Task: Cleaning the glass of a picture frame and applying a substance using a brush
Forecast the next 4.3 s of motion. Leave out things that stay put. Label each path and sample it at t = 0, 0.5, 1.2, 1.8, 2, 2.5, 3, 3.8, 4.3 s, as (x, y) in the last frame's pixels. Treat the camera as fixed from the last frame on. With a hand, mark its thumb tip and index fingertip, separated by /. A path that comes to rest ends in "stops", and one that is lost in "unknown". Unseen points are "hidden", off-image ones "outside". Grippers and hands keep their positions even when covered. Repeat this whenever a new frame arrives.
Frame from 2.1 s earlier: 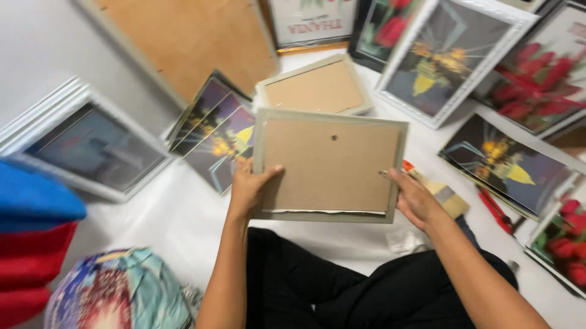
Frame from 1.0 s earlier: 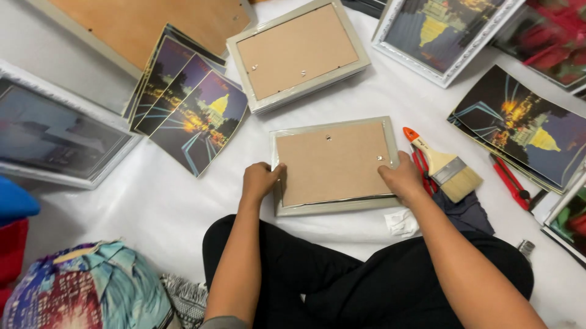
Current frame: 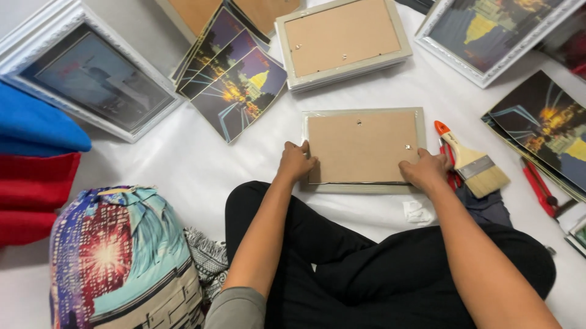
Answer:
brown backing board: (363, 148) (360, 147) (363, 143) (361, 140) (361, 128) (358, 125) (346, 122) (273, 123) (237, 151)
left hand: (314, 158)/(305, 144) (316, 147)/(305, 140) (315, 140)/(308, 137) (307, 132)/(301, 129) (300, 129)/(297, 125) (295, 132)/(297, 126) (287, 132)/(289, 125) (222, 123)/(222, 123) (192, 168)/(192, 169)
right hand: (402, 163)/(420, 150) (399, 161)/(412, 152) (411, 154)/(421, 153) (417, 144)/(425, 137) (420, 140)/(427, 121) (440, 132)/(432, 116) (437, 123)/(424, 135) (407, 144)/(409, 142) (409, 146)/(408, 143)

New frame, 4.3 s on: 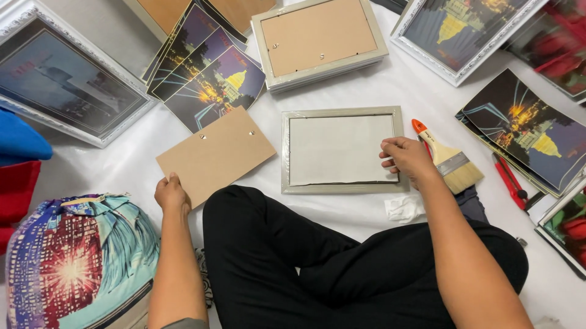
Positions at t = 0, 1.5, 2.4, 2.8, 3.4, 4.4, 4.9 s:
silver-beige picture frame: (343, 150) (355, 141) (350, 143) (351, 144) (351, 143) (367, 142) (366, 146)
brown backing board: (217, 157) (227, 151) stops
left hand: (170, 175)/(170, 176) (314, 176)/(289, 147) (311, 176)/(285, 150) (315, 175)/(286, 150) (314, 175)/(290, 154) (318, 168)/(291, 152) (315, 168)/(287, 149)
right hand: (383, 148)/(383, 144) (383, 174)/(408, 155) (378, 174)/(408, 157) (380, 175)/(409, 156) (381, 176)/(411, 158) (389, 181)/(389, 167) (421, 152)/(426, 148)

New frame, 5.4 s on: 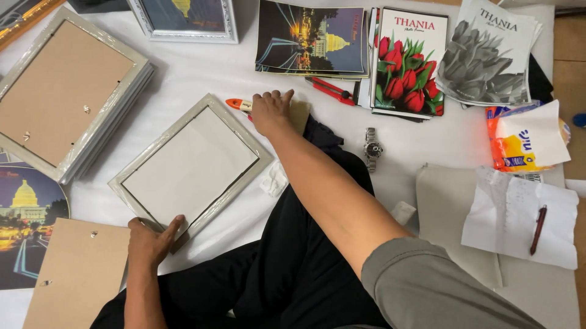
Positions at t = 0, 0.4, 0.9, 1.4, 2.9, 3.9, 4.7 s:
silver-beige picture frame: (190, 170) (192, 168) (193, 169) (197, 169) (207, 163) (209, 164) (200, 166)
orange-tipped paintbrush: (273, 111) (274, 109) (251, 119) (244, 117) (172, 211) (219, 149) (252, 129)
left hand: (180, 216)/(141, 222) (180, 216)/(144, 223) (183, 219)/(155, 223) (185, 221)/(155, 223) (190, 219)/(165, 217) (197, 219)/(162, 217) (190, 226)/(187, 226)
right hand: (255, 110)/(260, 103) (256, 106)/(259, 101) (232, 130)/(229, 128) (233, 131)/(227, 130) (160, 222)/(153, 214) (184, 157)/(201, 153) (225, 132)/(221, 134)

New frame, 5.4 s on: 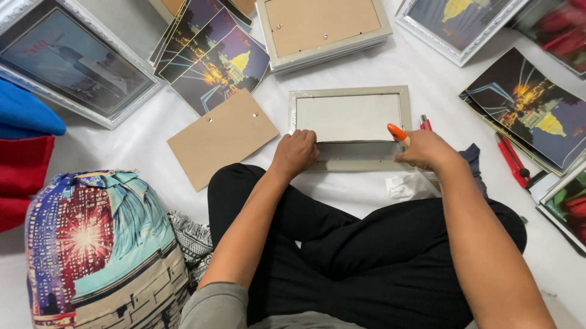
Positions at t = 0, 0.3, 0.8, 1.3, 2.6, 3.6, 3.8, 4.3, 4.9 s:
white-backed paper insert: (349, 120) (353, 123) (357, 123) (350, 129) (179, 131) (182, 141) (192, 145) (201, 146) (201, 146)
orange-tipped paintbrush: (407, 146) (416, 132) (438, 119) (434, 120) (414, 130) (404, 136) (404, 136) (410, 130) (468, 115)
left hand: (312, 146)/(310, 142) (314, 141)/(311, 137) (262, 99)/(301, 125) (288, 108)/(300, 128) (176, 185)/(174, 184) (174, 185)/(175, 187) (173, 186)/(169, 189) (238, 142)/(210, 122) (306, 145)/(291, 122)
right hand: (400, 160)/(400, 148) (406, 141)/(402, 136) (413, 119)/(414, 125) (409, 116)/(406, 112) (400, 126)/(398, 117) (387, 139)/(384, 130) (386, 139)/(386, 128) (388, 127)/(393, 115) (438, 108)/(447, 92)

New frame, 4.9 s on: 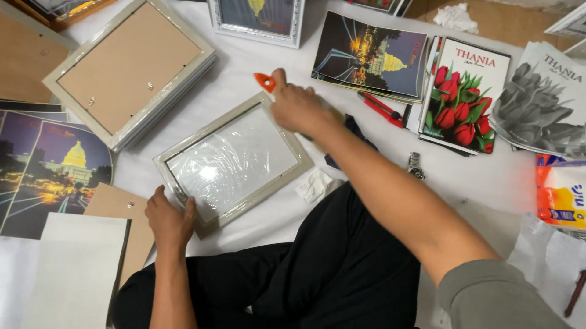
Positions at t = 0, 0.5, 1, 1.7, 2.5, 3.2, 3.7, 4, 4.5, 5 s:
silver-beige picture frame: (233, 163) (235, 163) (235, 162) (234, 161) (230, 159) (230, 161) (230, 161) (230, 161) (238, 162) (246, 177)
orange-tipped paintbrush: (300, 102) (358, 99) (351, 99) (342, 97) stops
crumpled white tissue: (316, 186) (316, 186) (316, 186) (248, 167) (274, 132) (251, 141) (270, 97) hidden hidden hidden
clear plastic film: (232, 163) (232, 163) (232, 163) (232, 163) (232, 163) (217, 155) (209, 116) (208, 141) stops
left hand: (193, 200)/(162, 188) (195, 200)/(167, 188) (194, 200)/(167, 188) (199, 201)/(170, 193) (211, 198)/(197, 199) (195, 182)/(194, 188) (150, 106)/(154, 109) (170, 164)/(156, 162) (200, 195)/(185, 204) (193, 195)/(173, 192)
right hand: (280, 103)/(279, 85) (337, 105)/(321, 88) (316, 118)/(313, 118) (269, 158)/(273, 144) (286, 133)/(283, 128) (260, 147)/(266, 143) (272, 98)/(279, 98) (289, 115)/(295, 119) (297, 136)/(303, 136) (280, 129)/(289, 116)

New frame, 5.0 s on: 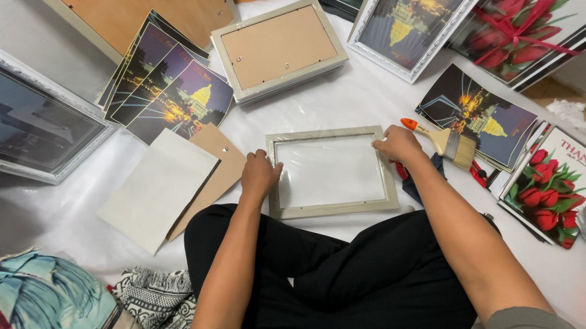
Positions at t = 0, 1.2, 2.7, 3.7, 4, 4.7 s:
crumpled white tissue: hidden (373, 117) (285, 166) (362, 192) (285, 202) (324, 193)
clear plastic film: (323, 142) (324, 114) (311, 125) stops
left hand: (280, 166)/(262, 156) (284, 125)/(282, 128) (270, 168)/(266, 166) (275, 173)/(268, 166) stops
right hand: (378, 146)/(387, 140) (366, 119)/(364, 111) (288, 172)/(286, 165) (367, 198)/(367, 197) (288, 210)/(287, 203) (312, 209)/(323, 196)

